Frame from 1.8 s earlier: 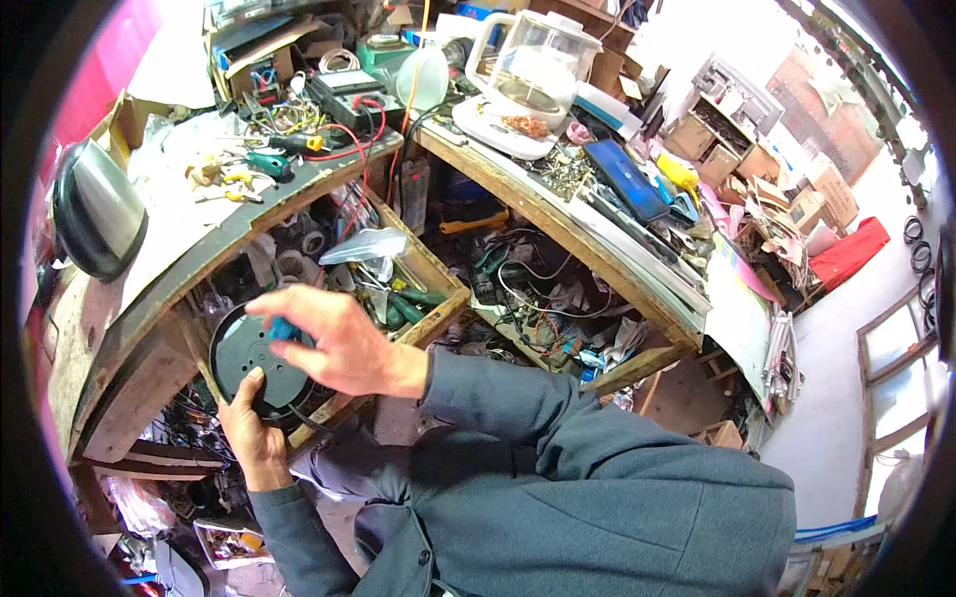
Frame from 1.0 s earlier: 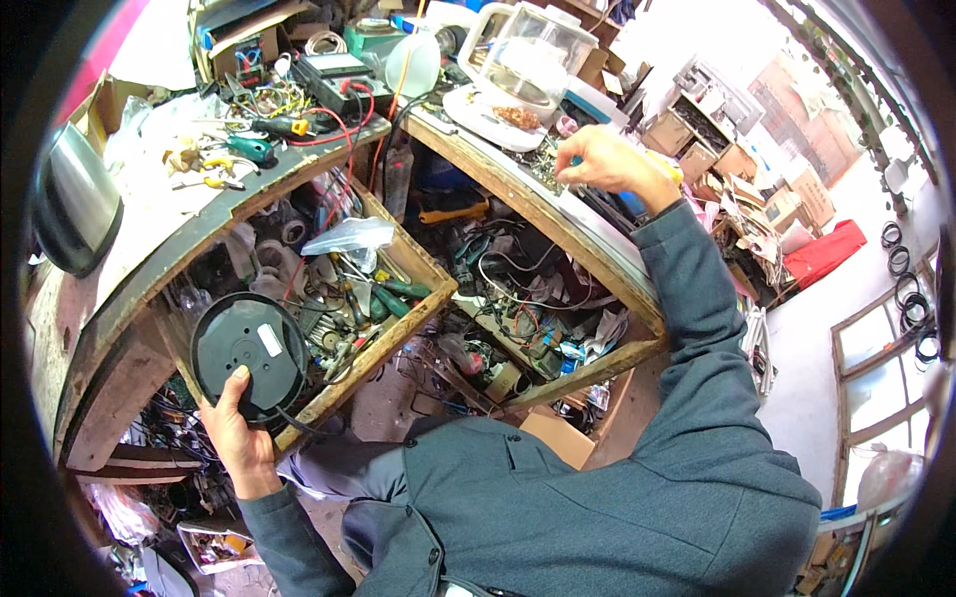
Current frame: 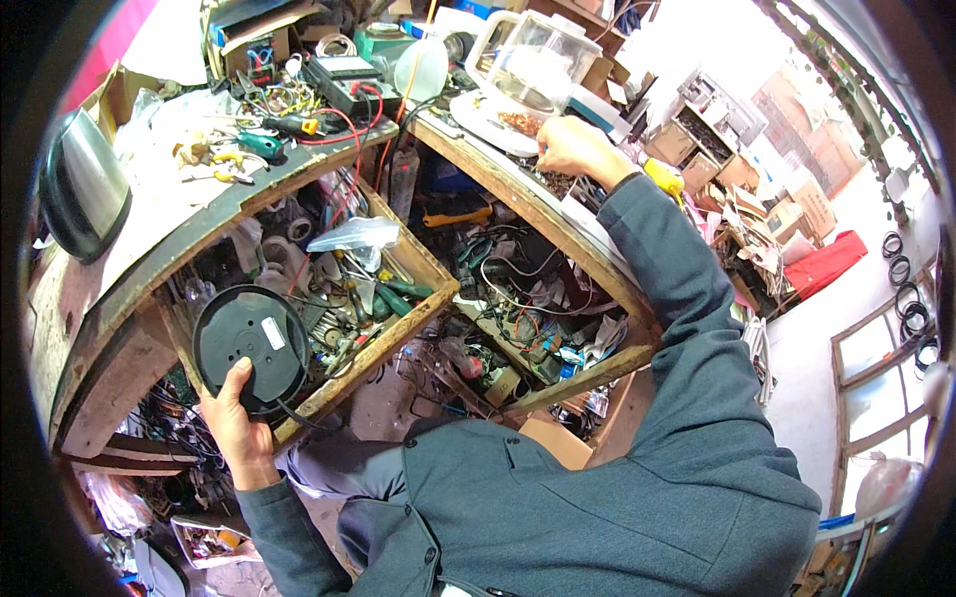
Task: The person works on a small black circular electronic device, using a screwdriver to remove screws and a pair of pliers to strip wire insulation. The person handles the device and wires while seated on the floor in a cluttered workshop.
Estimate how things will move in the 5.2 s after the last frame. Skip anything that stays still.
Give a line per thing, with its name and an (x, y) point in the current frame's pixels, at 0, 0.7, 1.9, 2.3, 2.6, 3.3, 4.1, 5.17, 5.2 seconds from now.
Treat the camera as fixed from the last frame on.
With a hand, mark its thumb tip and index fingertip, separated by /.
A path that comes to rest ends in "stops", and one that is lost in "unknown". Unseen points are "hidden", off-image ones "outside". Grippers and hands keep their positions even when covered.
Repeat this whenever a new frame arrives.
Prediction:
blue-handled screwdriver: hidden hidden hidden hidden hidden (270, 263) (237, 313) (249, 314) (248, 314)
right hand: (548, 164)/(551, 156) (564, 164)/(572, 154) (572, 158)/(575, 150) (569, 160)/(569, 155) (564, 145)/(566, 142) (251, 301)/(261, 301) (232, 348)/(235, 336) (239, 340)/(236, 331) (238, 339)/(235, 330)

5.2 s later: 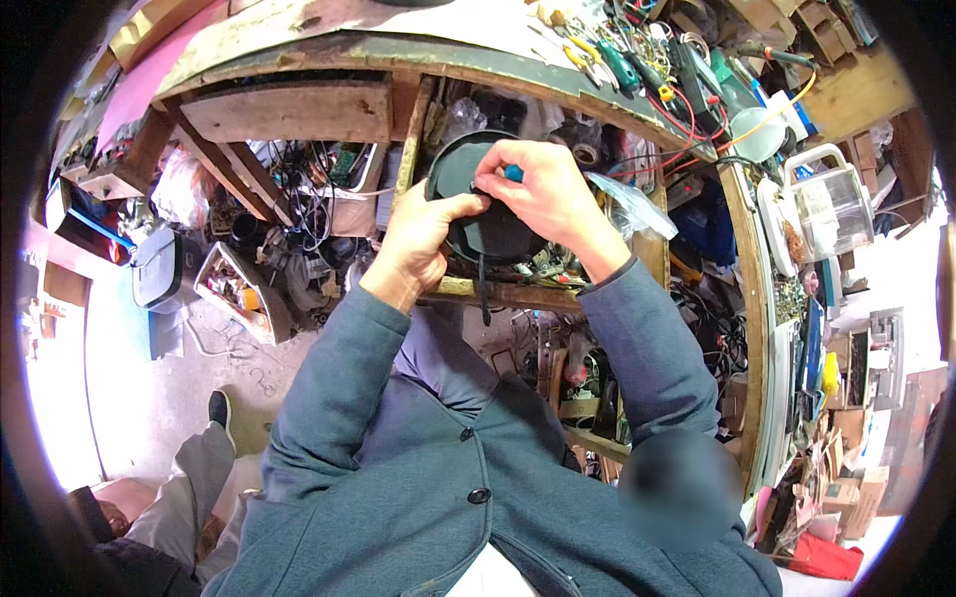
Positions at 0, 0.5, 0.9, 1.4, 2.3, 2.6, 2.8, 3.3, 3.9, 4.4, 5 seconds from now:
blue-handled screwdriver: (512, 173) (500, 150) (499, 151) (502, 152) (493, 163) (488, 166) (485, 170) (480, 178) (484, 174) (480, 178) (476, 181)
right hand: (484, 182)/(487, 173) (483, 146)/(489, 123) (483, 144)/(488, 125) (490, 144)/(496, 123) (464, 184)/(480, 112) (482, 174)/(487, 148) (482, 175)/(487, 155) (486, 189)/(487, 167) (477, 189)/(494, 165) (488, 195)/(489, 170) (492, 190)/(490, 170)

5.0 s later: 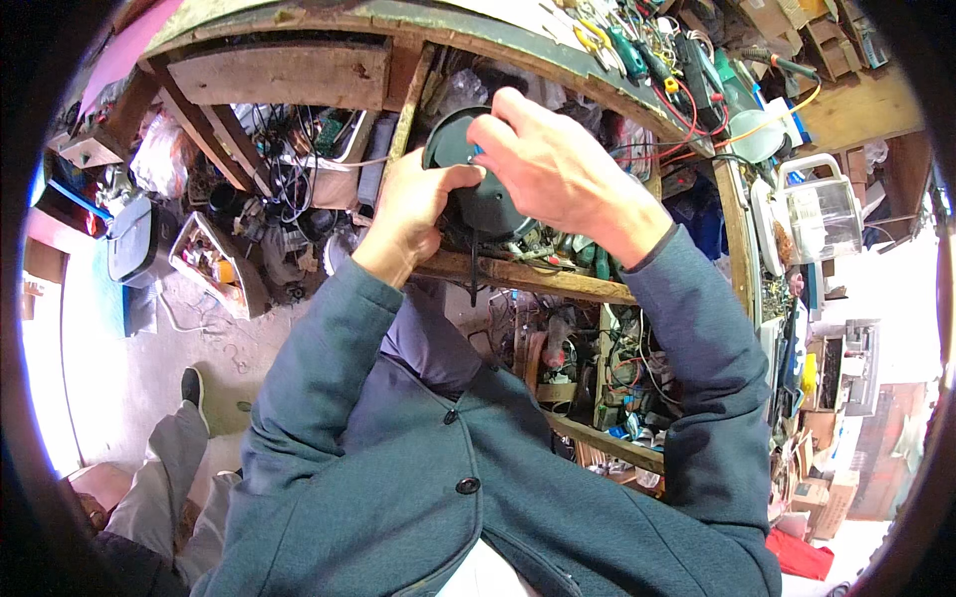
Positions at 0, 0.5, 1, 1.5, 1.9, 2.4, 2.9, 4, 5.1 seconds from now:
black round kettle base: (482, 175) (484, 176) (484, 173) (483, 172) (483, 176) (455, 174) (441, 178) (462, 175) (468, 179)
blue-handled screwdriver: (476, 152) (483, 147) (485, 147) (493, 144) (492, 145) hidden hidden (729, 277) (767, 316)
left hand: (476, 178)/(476, 151) (476, 175)/(475, 149) (478, 175)/(475, 150) (478, 171)/(478, 148) (476, 176)/(476, 151) (440, 153)/(440, 139) (415, 139)/(427, 130) (450, 170)/(440, 143) (458, 174)/(447, 144)
right hand: (493, 163)/(493, 142) (489, 160)/(497, 140) (486, 162)/(504, 146) (485, 153)/(505, 137) (480, 161)/(496, 144) (466, 165)/(474, 154) (446, 170)/(446, 152) (735, 289)/(735, 281) (780, 315)/(771, 293)

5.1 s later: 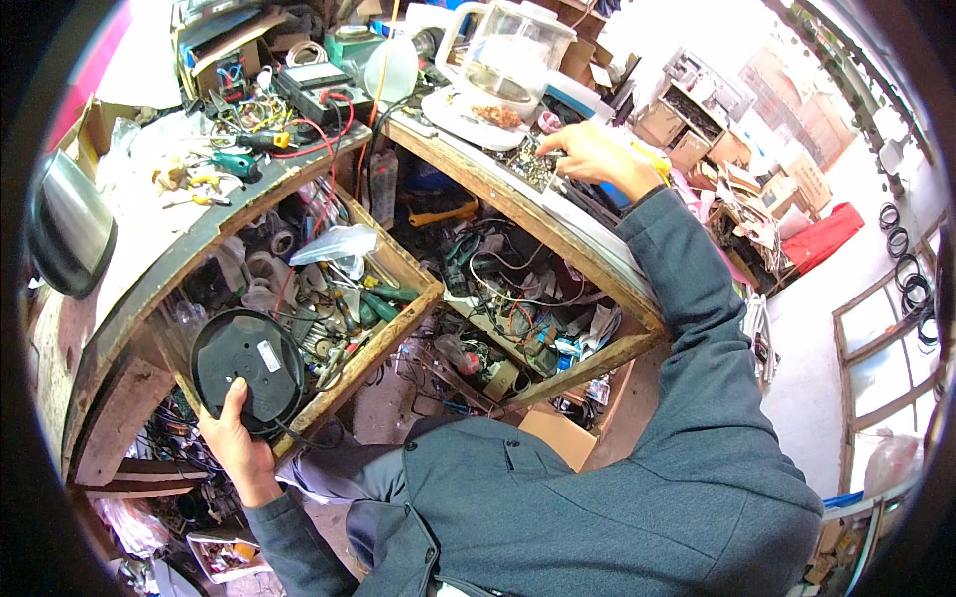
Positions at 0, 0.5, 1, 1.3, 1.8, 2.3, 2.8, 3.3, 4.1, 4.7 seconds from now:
right hand: (565, 159)/(540, 152) (561, 155)/(535, 148) (563, 159)/(542, 156) (566, 157)/(541, 150) (563, 160)/(556, 160) (563, 154)/(553, 153) (559, 166)/(548, 171) (564, 157)/(547, 156) (567, 157)/(555, 156) (559, 148)/(540, 145)

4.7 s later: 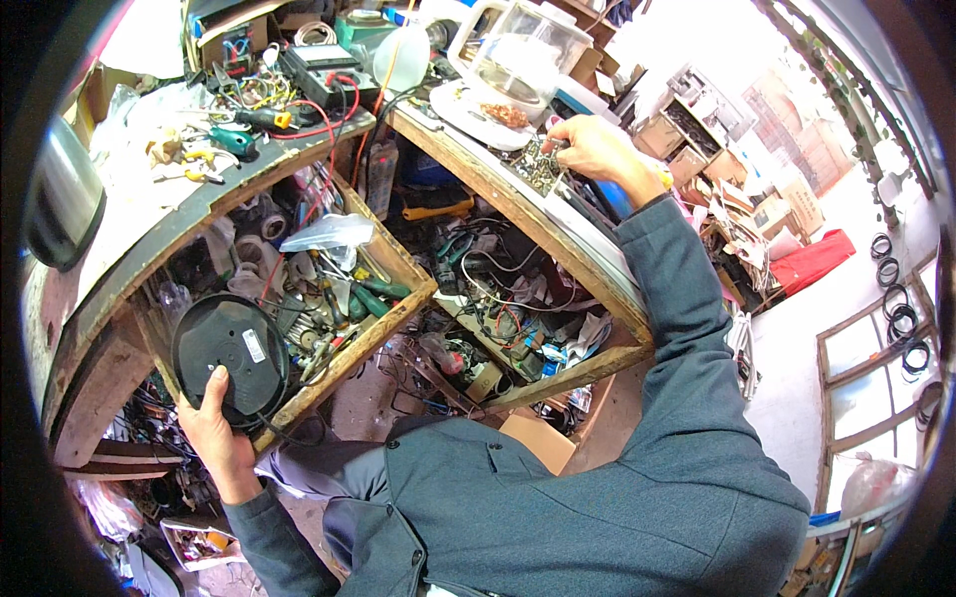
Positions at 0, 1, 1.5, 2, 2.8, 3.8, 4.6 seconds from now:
right hand: (566, 154)/(547, 148) (554, 152)/(552, 145) (557, 151)/(557, 147) (546, 155)/(535, 148) (552, 158)/(547, 153) (545, 169)/(541, 160) (542, 150)/(541, 144)

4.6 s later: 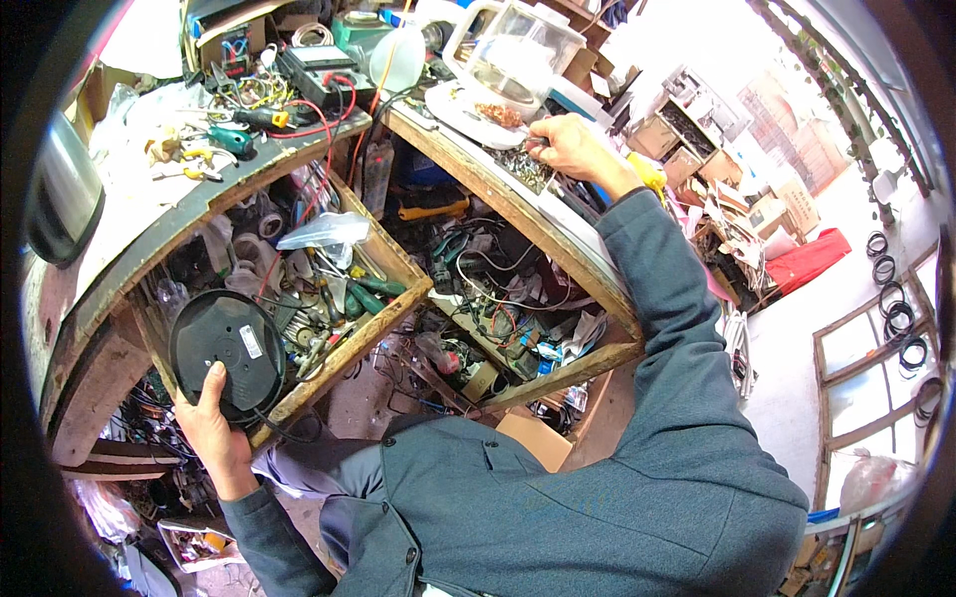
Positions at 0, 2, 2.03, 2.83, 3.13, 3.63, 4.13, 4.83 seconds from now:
blue-handled screwdriver: (551, 178) (548, 184) (547, 182) (549, 182) (546, 165) (383, 195) (259, 298) (262, 281)
small metal screw: hidden hidden hidden hidden hidden (329, 224) (236, 320) (237, 319)
left hand: (215, 365)/(198, 348) (214, 365)/(198, 349) (214, 365)/(198, 349) (216, 365)/(203, 350) (216, 365)/(203, 350) (220, 364)/(209, 347) (226, 362)/(216, 340) (225, 362)/(216, 336)
right hand: (535, 149)/(534, 143) (539, 162)/(538, 155) (539, 162)/(538, 155) (540, 161)/(538, 153) (540, 139)/(545, 129) (352, 220)/(335, 212) (247, 320)/(240, 310) (261, 305)/(248, 272)

